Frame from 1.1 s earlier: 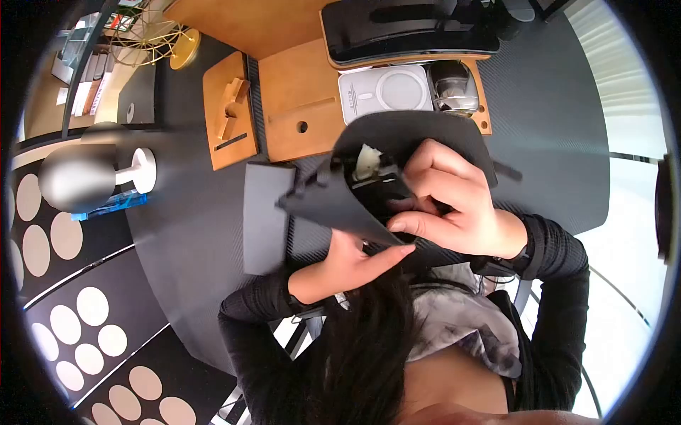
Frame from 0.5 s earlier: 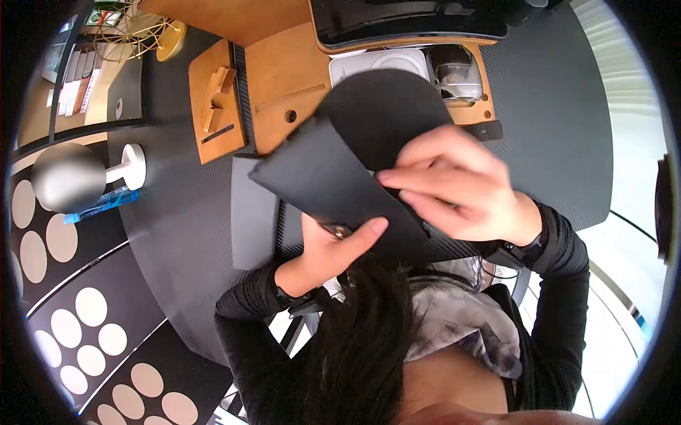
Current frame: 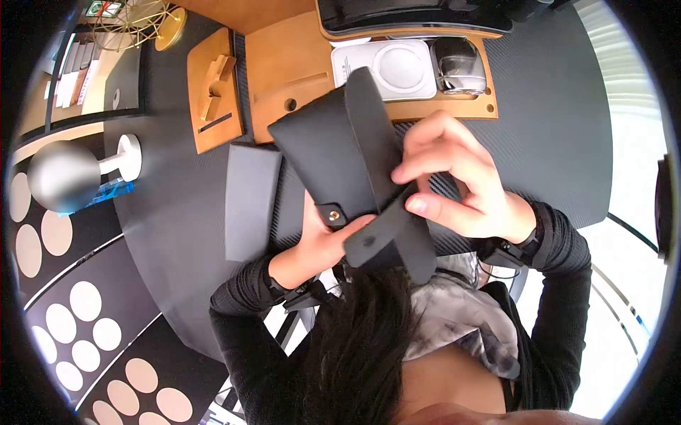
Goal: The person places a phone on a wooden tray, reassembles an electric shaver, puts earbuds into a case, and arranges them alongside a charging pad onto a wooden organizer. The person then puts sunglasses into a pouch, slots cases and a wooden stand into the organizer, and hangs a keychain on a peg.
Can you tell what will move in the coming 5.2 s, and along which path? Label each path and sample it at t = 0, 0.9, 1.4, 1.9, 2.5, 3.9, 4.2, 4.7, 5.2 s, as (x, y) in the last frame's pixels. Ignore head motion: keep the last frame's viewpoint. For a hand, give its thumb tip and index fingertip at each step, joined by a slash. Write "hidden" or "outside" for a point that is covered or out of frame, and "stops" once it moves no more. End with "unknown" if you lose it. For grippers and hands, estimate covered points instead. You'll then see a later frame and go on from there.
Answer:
black leather sunglasses pouch: (356, 170) (369, 179) (366, 179) (362, 174) (359, 181) (359, 179) (365, 158) (468, 70) outside
wooden phone stand: (215, 90) (215, 90) (215, 90) (210, 92) (209, 93) (157, 79) (214, 20) (216, 35) (218, 50)
left hand: (374, 209)/(345, 152) (361, 230)/(342, 155) (209, 112)/(196, 79) (199, 128)/(194, 104) (181, 130)/(188, 129) (183, 131)/(165, 84) (247, 78)/(228, 34) (250, 105)/(239, 46) (260, 131)/(250, 74)
right hand: (405, 208)/(399, 180) (399, 212)/(407, 122) (398, 240)/(380, 124) (397, 231)/(378, 118) (395, 235)/(375, 125) (399, 232)/(375, 124) (401, 219)/(389, 98) (464, 167)/(513, 12) unknown

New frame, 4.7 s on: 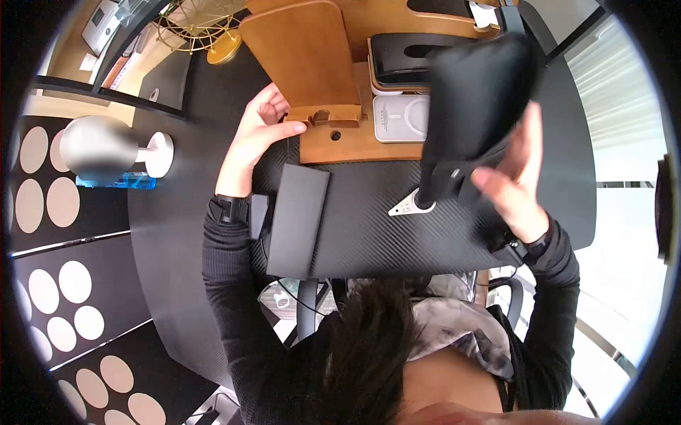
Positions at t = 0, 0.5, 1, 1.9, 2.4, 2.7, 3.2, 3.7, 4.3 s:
black leather sunglasses pouch: (473, 117) outside outside (323, 1) outside outside (297, 4) outside outside
wooden phone stand: (305, 64) (319, 75) (316, 75) (335, 52) (335, 52) (335, 52) (329, 63) (306, 93) (321, 64)
gray rectangular glasses case: (298, 220) (298, 220) (298, 220) (298, 220) (335, 214) (340, 217) (180, 121) (219, 69) (270, 30)
left hand: (304, 128)/(301, 78) (312, 150)/(310, 103) (317, 146)/(305, 109) (303, 187)/(262, 157) (329, 232)/(319, 155) (339, 249)/(339, 168) (176, 116)/(124, 100) (198, 77)/(172, 50) (232, 69)/(257, 36)
right hand: (470, 180)/(504, 78) outside (357, 1)/outside (361, 35)/outside (348, 44)/outside (349, 49)/(323, 7) (354, 43)/(341, 18) (337, 96)/(326, 69) (337, 60)/(327, 13)

